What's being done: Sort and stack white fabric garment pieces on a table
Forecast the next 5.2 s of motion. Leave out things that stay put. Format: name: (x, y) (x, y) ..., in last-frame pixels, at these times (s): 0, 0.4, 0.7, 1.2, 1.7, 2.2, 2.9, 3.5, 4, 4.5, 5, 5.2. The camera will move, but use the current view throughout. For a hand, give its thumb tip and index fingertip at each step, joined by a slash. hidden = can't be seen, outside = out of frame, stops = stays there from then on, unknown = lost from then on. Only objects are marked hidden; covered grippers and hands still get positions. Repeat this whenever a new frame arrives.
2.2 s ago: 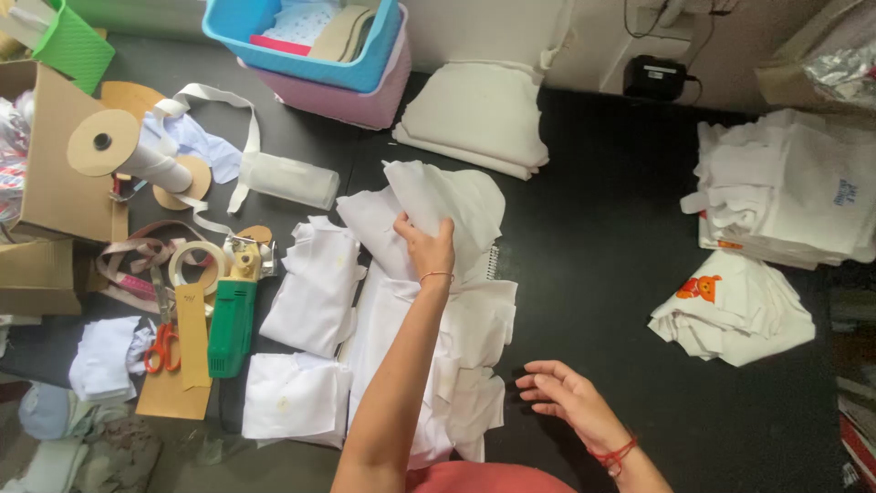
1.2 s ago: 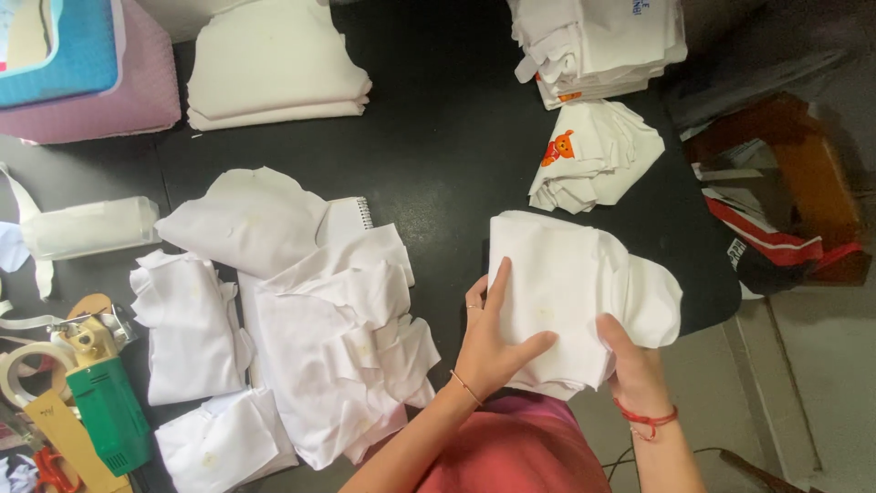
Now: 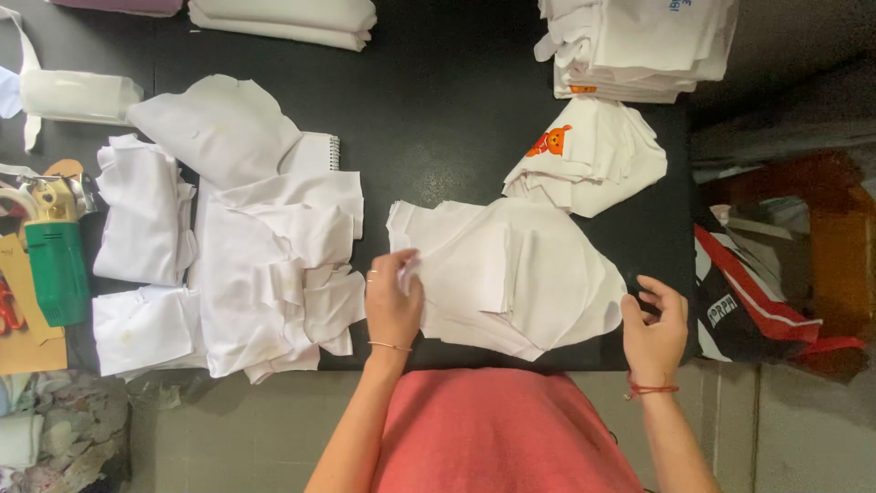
stack of rounded white panels: (554, 281) (554, 281) (554, 281) (554, 281) (510, 264) (432, 168) (436, 89) (449, 81) stops
stack of small white sleeve pieces: (472, 271) (472, 271) (491, 268) (547, 279) (678, 291) (631, 244) (587, 98) (463, 130) stops
stack of bear-print panels: (591, 157) (591, 157) (591, 157) (591, 157) (591, 157) (591, 157) (591, 157) (591, 157) (591, 157) (609, 140) (609, 139) (595, 123)
left hand: (410, 283)/(414, 254) (467, 308)/(475, 291) (444, 275)/(428, 247) (447, 280)/(439, 259) (446, 276)/(424, 274) (414, 175)/(434, 141) (319, 140)/(331, 93) (423, 194)/(432, 181) (545, 167)/(560, 117) (557, 153)/(563, 116) (561, 141)/(577, 105) (572, 110)/(565, 104)
right hand: (627, 300)/(642, 281) (520, 284)/(533, 267) (474, 268)/(512, 256) (551, 279)/(553, 276) (722, 309)/(714, 284) (676, 253)/(664, 211) (584, 85)/(599, 83) (521, 147)/(518, 132) (645, 164)/(657, 167) (646, 170)/(706, 136) (615, 152)/(614, 149) (654, 130)/(638, 126)

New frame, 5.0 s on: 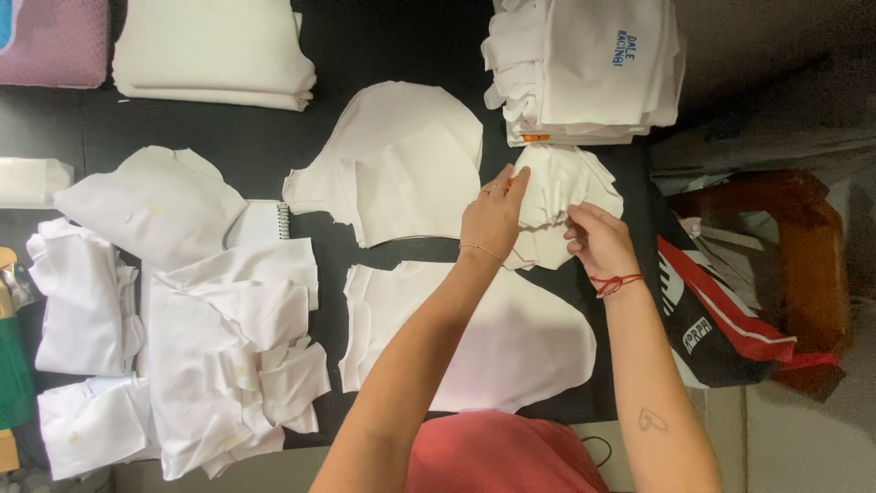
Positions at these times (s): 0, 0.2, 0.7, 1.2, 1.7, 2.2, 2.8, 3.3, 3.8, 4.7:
stack of bear-print panels: (561, 199) (544, 189) (664, 308) (626, 246) (589, 218) stops
white panel with red-shirted bear: hidden hidden hidden (618, 241) (587, 212) (587, 212) (585, 215) (599, 216) (638, 216) (234, 92)
left hand: (512, 206)/(524, 171) (517, 181)/(513, 169) (637, 340)/(637, 320) (495, 180)/(543, 170) (555, 249)/(586, 220) (536, 224)/(516, 178) (514, 178)/(511, 178) (537, 209)/(545, 207) (531, 212)/(554, 197) (515, 191)/(498, 173)
right hand: (569, 211)/(568, 207) (602, 198)/(586, 191) (636, 278)/(616, 257) (675, 281)/(712, 239) (630, 261)/(637, 237) (628, 213)/(633, 194) (644, 207)/(665, 187) (674, 215)/(679, 209) (730, 216)/(737, 206) (259, 13)/(259, 12)

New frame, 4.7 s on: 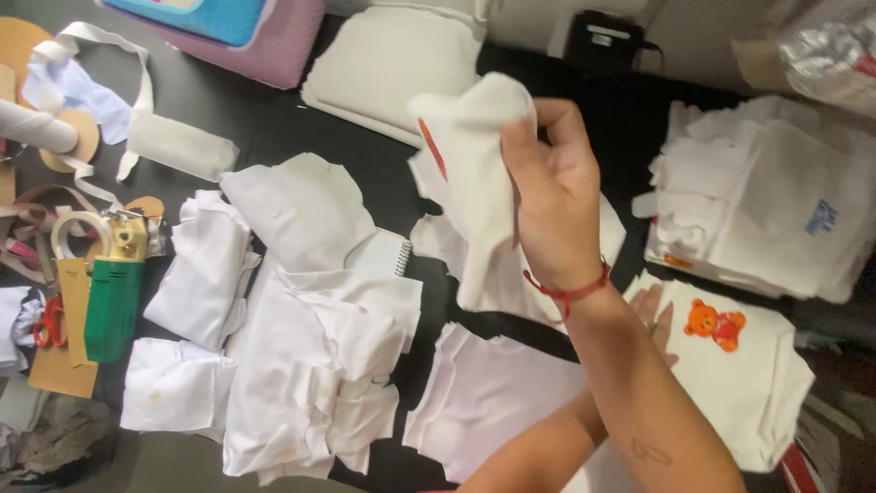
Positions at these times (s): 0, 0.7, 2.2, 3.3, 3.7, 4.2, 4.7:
white panel with red-shirted bear: (472, 178) (429, 121) hidden hidden hidden hidden hidden
white panel with red-shirted bear: (719, 353) (715, 327) (422, 120) stops
white panel with blue-striped bear: hidden hidden (709, 339) (735, 347) (715, 342) (708, 342) (709, 338)
left hand: (624, 295)/(611, 270) (657, 308)/(641, 287) (337, 50)/(334, 46) (681, 295)/(673, 303) (691, 349)/(679, 348) (637, 289)/(630, 284) (636, 292)/(622, 272)
right hand: (533, 122)/(524, 116) (701, 311)/(700, 303) (493, 124)/(504, 101) (773, 356)/(820, 339) (704, 354)/(703, 360) (705, 339)/(703, 337) (692, 328)/(696, 321)

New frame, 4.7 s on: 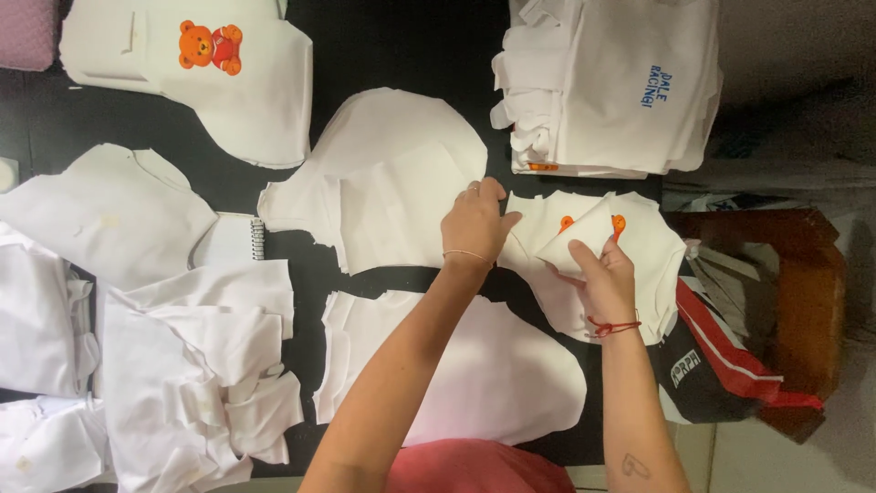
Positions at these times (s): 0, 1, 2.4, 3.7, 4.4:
white panel with blue-striped bear: (589, 246) (501, 207) (246, 86) stops
white panel with white-shirted bear: hidden (549, 268) (649, 421) (402, 411) (402, 411)
left hand: (515, 218)/(497, 200) (447, 199)/(455, 176) outside/(589, 469) (341, 274)/(330, 266) (341, 233)/(325, 227)
right hand: (570, 241)/(576, 232) (608, 262)/(599, 241) (689, 359)/(676, 358) (490, 366)/(471, 343) (482, 366)/(469, 343)

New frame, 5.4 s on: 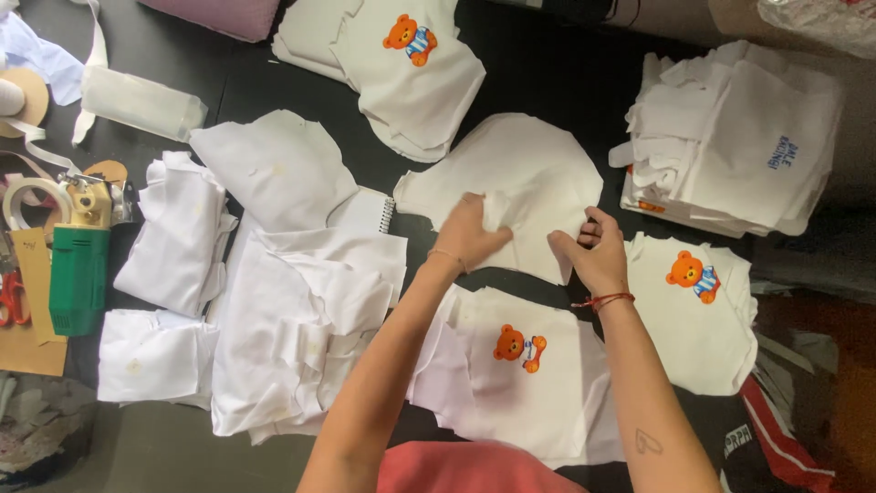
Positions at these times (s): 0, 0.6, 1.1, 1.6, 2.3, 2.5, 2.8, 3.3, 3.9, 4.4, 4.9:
stack of small white sleeve pieces: (527, 233) (587, 275) stops
single rounded white panel: hidden hidden (503, 180) (514, 179) (566, 330) (544, 365) (519, 385) (533, 393) stops
left hand: (508, 228)/(486, 206) (512, 251)/(517, 215) (409, 195)/(395, 187) (448, 147)/(450, 147) (509, 339)/(502, 354) (439, 382)/(458, 347) (424, 386)/(427, 379) (423, 403)/(414, 376) (563, 362)/(560, 353) (638, 291)/(636, 292) (636, 294)/(637, 295)
right hand: (554, 236)/(590, 212) (620, 288)/(639, 275) (614, 288)/(634, 281) (627, 289)/(663, 267) (630, 349)/(570, 313) (602, 403)/(604, 374) (592, 413)/(593, 390) (613, 389)/(628, 370) (636, 311)/(647, 307) (635, 308)/(643, 311) (644, 304)/(645, 307)

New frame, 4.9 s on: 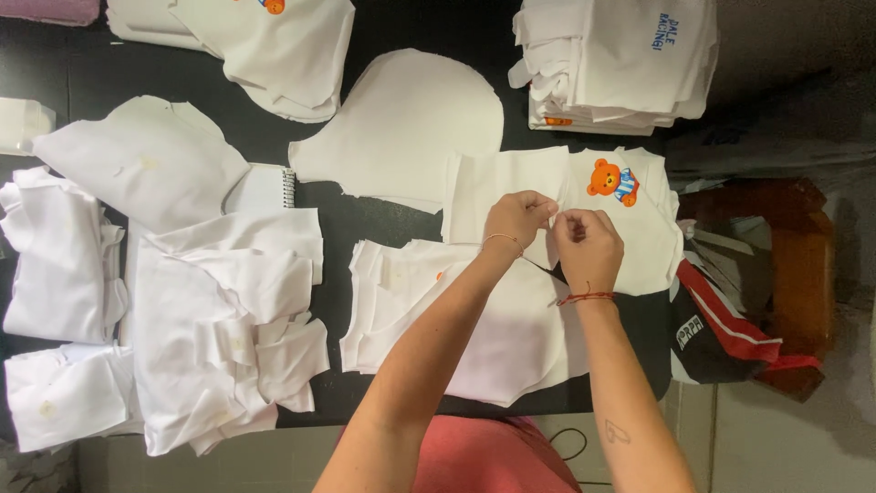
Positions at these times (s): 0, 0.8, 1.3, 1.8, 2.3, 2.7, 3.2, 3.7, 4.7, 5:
single rounded white panel: (500, 329) (500, 329) (500, 329) (500, 329) (485, 327) (472, 345) (470, 347) (440, 348) (528, 343) (561, 347)
white sleeve piece: (509, 194) (511, 197) (463, 272) (485, 330) (481, 333) (470, 348) (472, 347) (464, 336) (532, 338) (566, 339)
left hand: (554, 209)/(557, 210) (556, 254)/(554, 220) (367, 351)/(365, 348) (416, 327)/(396, 316) (478, 375)/(479, 372) (362, 363)/(350, 344) (359, 356)/(348, 351) (358, 359)/(347, 363) (501, 358)/(485, 327) (556, 425)/(563, 370)
right hand: (563, 217)/(565, 220) (551, 204)/(566, 204) (512, 292)/(517, 263) (546, 339)/(548, 319) (485, 348)/(483, 354) (483, 342)/(482, 320) (489, 342)/(488, 323) (437, 368)/(427, 343) (555, 361)/(595, 320) (552, 373)/(550, 351)

